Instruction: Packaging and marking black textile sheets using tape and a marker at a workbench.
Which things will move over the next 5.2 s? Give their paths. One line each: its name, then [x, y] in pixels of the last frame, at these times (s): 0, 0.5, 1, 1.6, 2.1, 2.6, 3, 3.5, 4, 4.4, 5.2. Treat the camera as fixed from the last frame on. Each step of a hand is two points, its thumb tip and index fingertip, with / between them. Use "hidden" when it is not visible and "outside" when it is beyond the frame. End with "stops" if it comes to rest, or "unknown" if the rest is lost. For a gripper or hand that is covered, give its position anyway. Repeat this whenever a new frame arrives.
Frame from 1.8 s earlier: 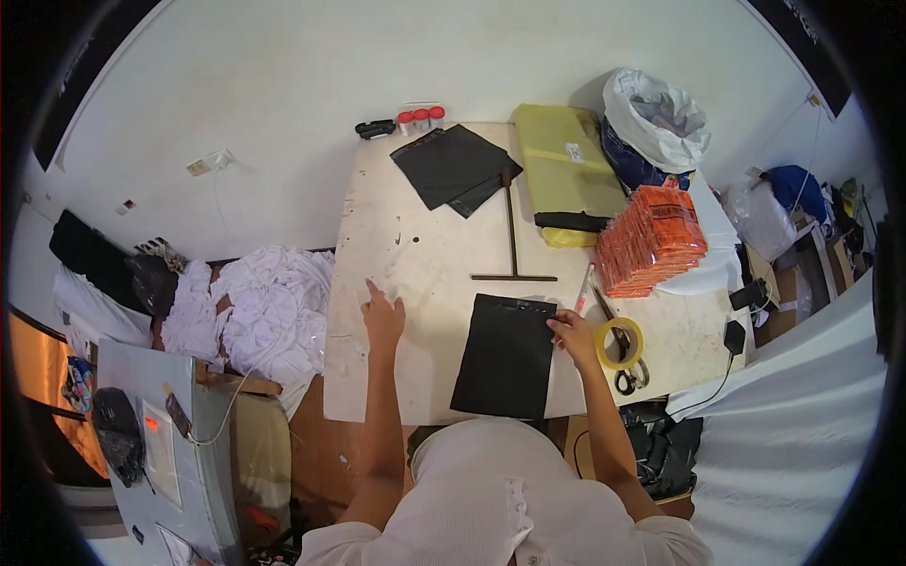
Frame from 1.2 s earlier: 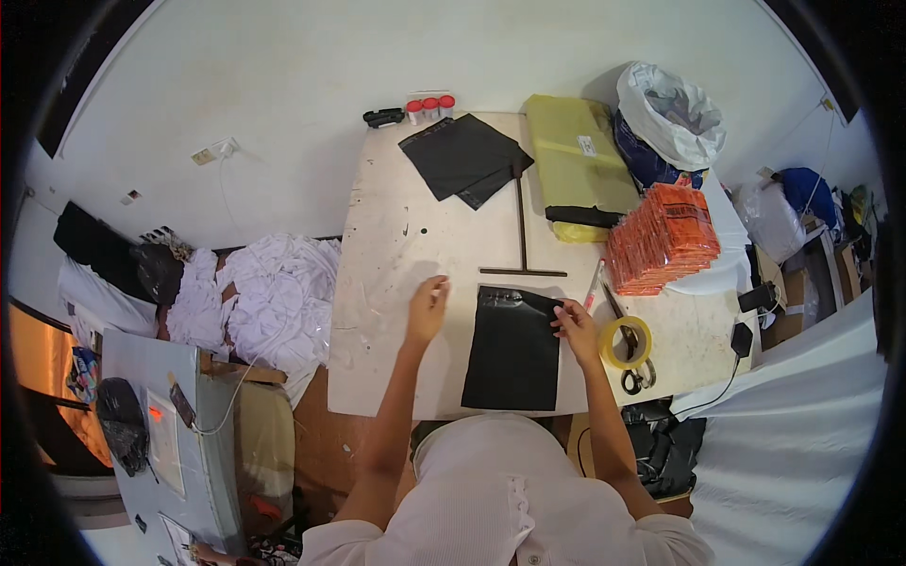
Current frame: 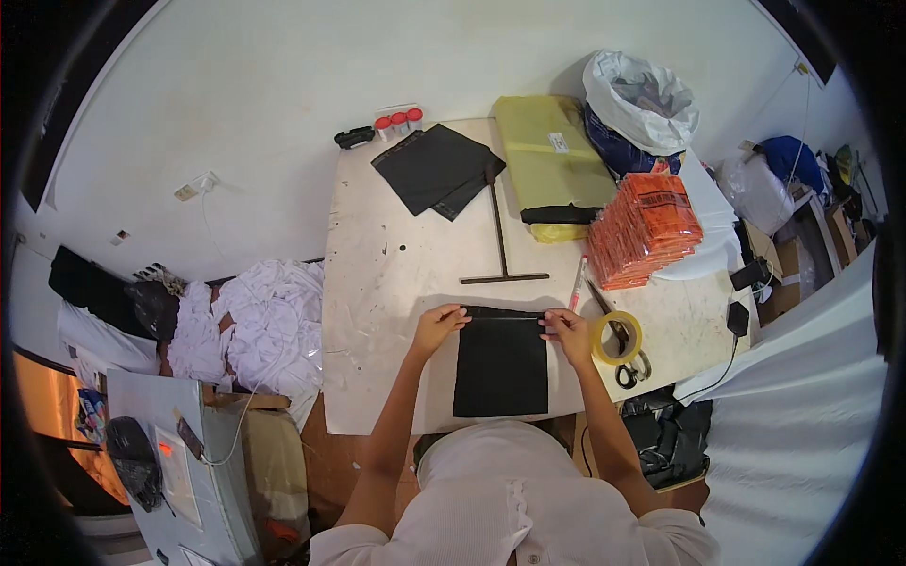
left hand: [459, 310]/[464, 309] [459, 320]/[461, 317] [459, 329]/[463, 324] [460, 334]/[462, 330] [460, 338]/[463, 334] [461, 340]/[464, 336] [461, 341]/[464, 339] [460, 351]/[464, 344] [491, 353]/[490, 325] [491, 353]/[478, 319] [481, 351]/[462, 319]
right hand: [550, 314]/[546, 313] [550, 319]/[546, 315] [548, 324]/[546, 321] [548, 330]/[547, 328] [546, 333]/[547, 329] [546, 333]/[546, 327] [547, 333]/[547, 328] [554, 341]/[547, 332] [494, 360]/[499, 328] [517, 348]/[532, 314] [617, 255]/[636, 235]

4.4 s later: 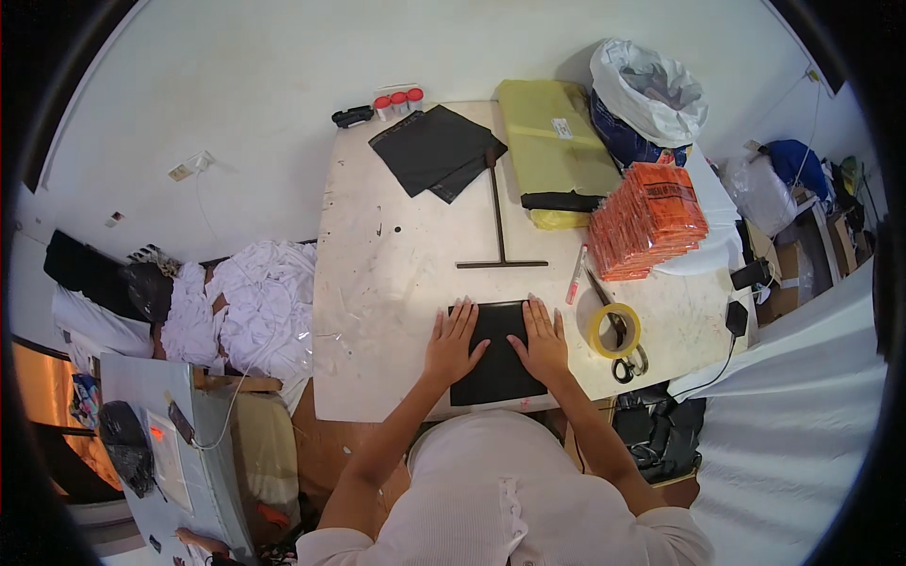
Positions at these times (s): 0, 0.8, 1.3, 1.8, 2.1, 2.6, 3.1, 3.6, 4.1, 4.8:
black plastic mailer bag: [498, 352] [497, 348] [487, 346] [491, 349] [491, 349] [491, 349] [454, 329] [439, 325] [443, 331] [450, 331]
orange cloth in clear packet: [668, 200] [668, 200] [664, 198] [704, 210] [551, 325] [578, 328] [568, 317] [531, 304] stops
left hand: [486, 341]/[473, 306] [476, 338]/[457, 305] [456, 331]/[444, 303] [492, 328]/[499, 307] [505, 307]/[532, 292] [501, 315]/[502, 297] [477, 363]/[488, 331] [478, 356]/[476, 341] [482, 367]/[483, 351] [475, 364]/[474, 356]
right hand: [512, 337]/[529, 303] [621, 246]/[641, 226] [694, 207]/[708, 212] [739, 246]/[740, 247] [605, 321]/[611, 315] [594, 332]/[586, 327] [576, 328]/[575, 320] [506, 355]/[501, 362] [495, 352]/[496, 358] [496, 342]/[495, 355]

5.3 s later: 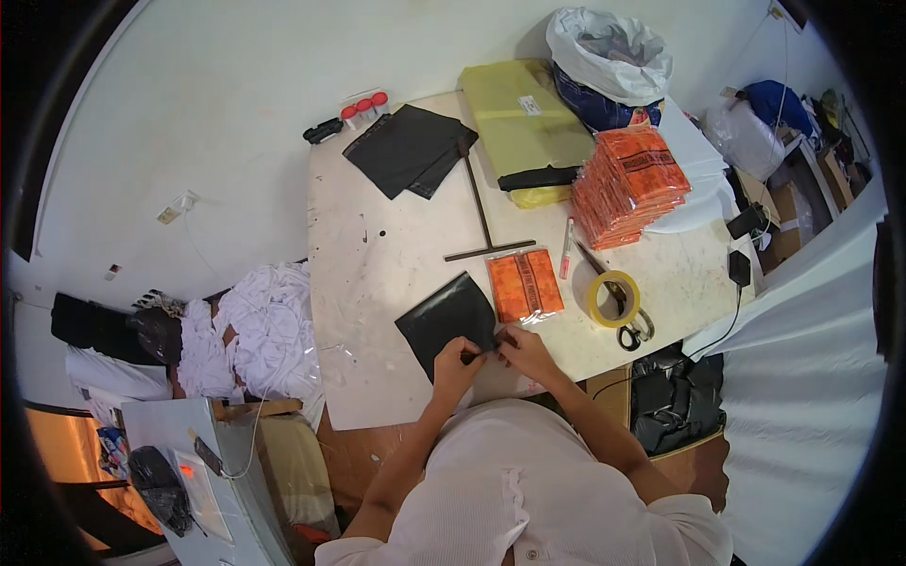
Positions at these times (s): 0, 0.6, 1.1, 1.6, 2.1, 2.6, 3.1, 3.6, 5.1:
black plastic mailer bag: [449, 325] [459, 327] [457, 348] [459, 345] [472, 326] [483, 285] [570, 291] [606, 280] [549, 277]
orange cloth in clear packet: [525, 284] [525, 284] [522, 285] [541, 297] [501, 353] [540, 326] hidden hidden hidden
left hand: [483, 353]/[473, 351] [477, 344]/[473, 343] [458, 324]/[454, 318] [447, 302]/[441, 299] [473, 301]/[468, 297] [532, 314]/[531, 308] [551, 350]/[546, 319] [474, 305]/[476, 297] [464, 267]/[495, 252]
right hand: [497, 344]/[498, 341] [503, 333]/[504, 329] [539, 305]/[561, 285] [565, 312]/[566, 298] [522, 363]/[511, 351] [557, 310]/[537, 304] [586, 311]/[576, 283] [622, 305]/[600, 283] [573, 303]/[559, 283]

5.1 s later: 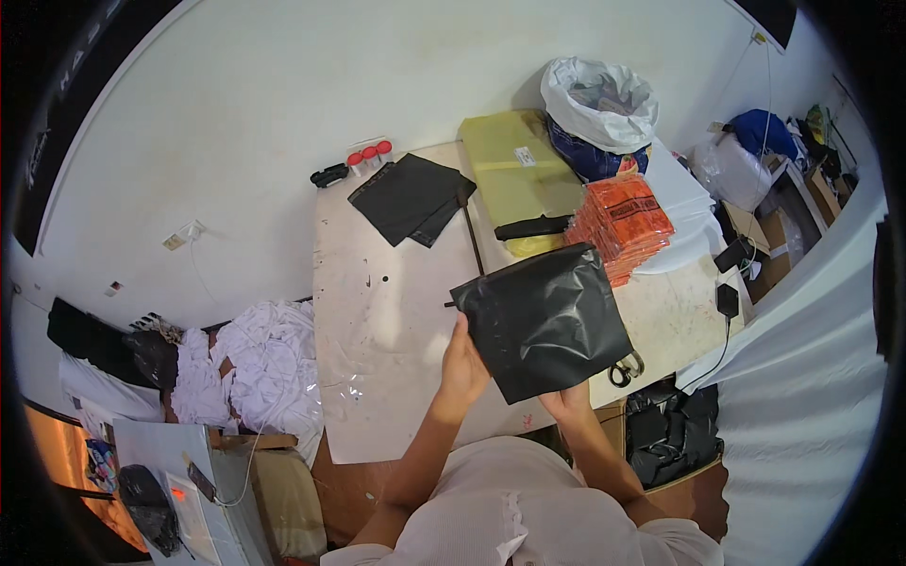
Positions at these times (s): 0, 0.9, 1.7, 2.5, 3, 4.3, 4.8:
black plastic mailer bag: [542, 321] [513, 315] [505, 313] [501, 367] [502, 372] [509, 393] [507, 406]
left hand: [464, 312]/[493, 298] [454, 333]/[487, 314] [440, 343]/[468, 317] [456, 367]/[470, 348] [456, 363]/[466, 352] [469, 376]/[476, 376] [452, 390]/[470, 381]
right hand: [565, 344]/[552, 326] [526, 346]/[529, 321] [567, 304]/[552, 294] [534, 356]/[527, 359] [548, 371]/[544, 311] [538, 363]/[547, 367] [540, 379]/[528, 376]

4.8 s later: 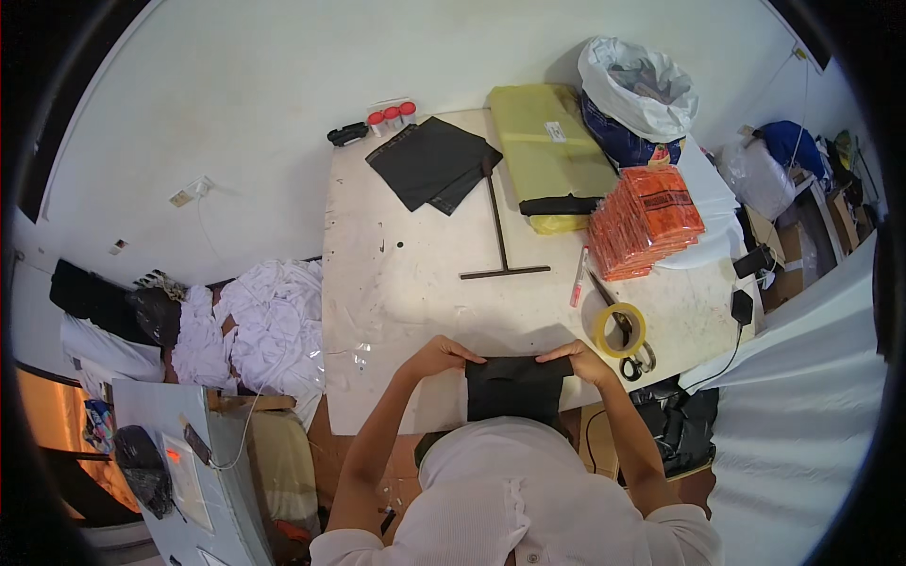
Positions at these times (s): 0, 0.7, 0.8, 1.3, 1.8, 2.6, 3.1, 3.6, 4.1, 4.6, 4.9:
black plastic mailer bag: [515, 388] [513, 388] [513, 387] [512, 384] [516, 387] [511, 367] [508, 358] stops
left hand: [460, 366]/[480, 358] [474, 364]/[473, 367] [480, 360]/[470, 364] [474, 362]/[479, 361] [475, 363]/[480, 361] [469, 345]/[476, 339] [468, 337]/[473, 324] [477, 329]/[480, 307] [443, 320]/[440, 296] [455, 321]/[458, 302] [481, 338]/[483, 314]
right hand: [551, 363]/[539, 359] [557, 369]/[542, 368] [556, 369]/[544, 370] [574, 341]/[561, 348] [555, 361]/[563, 373] [552, 349]/[560, 353] [563, 329]/[567, 326] [483, 370]/[499, 329] stops

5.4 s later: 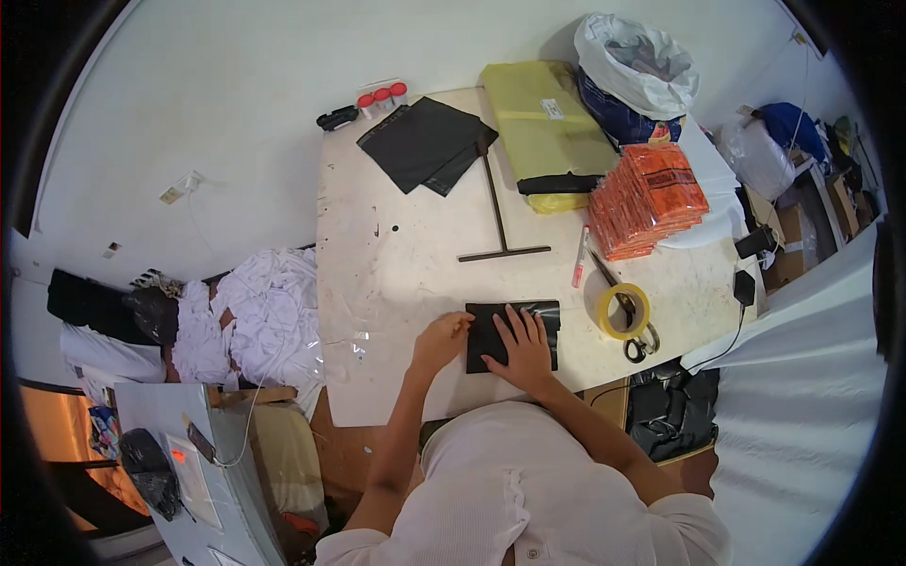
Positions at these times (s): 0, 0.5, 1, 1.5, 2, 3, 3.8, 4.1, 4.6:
black plastic mailer bag: [512, 337] [513, 335] [513, 332] [514, 335] [513, 334] [507, 311] stops
T-shaped metal tool: [498, 218] [498, 218] [498, 218] [498, 218] [498, 218] [499, 222] [497, 240] stops
left hand: [459, 325]/[465, 316] [510, 340]/[506, 310] [506, 343]/[495, 313] [503, 343]/[493, 313] [502, 341]/[508, 314] [501, 334]/[513, 312] [497, 326]/[509, 303] [495, 330]/[508, 309] [494, 329]/[504, 309]
right hand: [487, 357]/[498, 318] [495, 354]/[501, 317] [504, 358]/[529, 310] [541, 341]/[545, 314] [540, 331]/[538, 324] [499, 249]/[512, 248] [511, 268]/[518, 267] [562, 261]/[566, 256] [605, 273]/[606, 273]

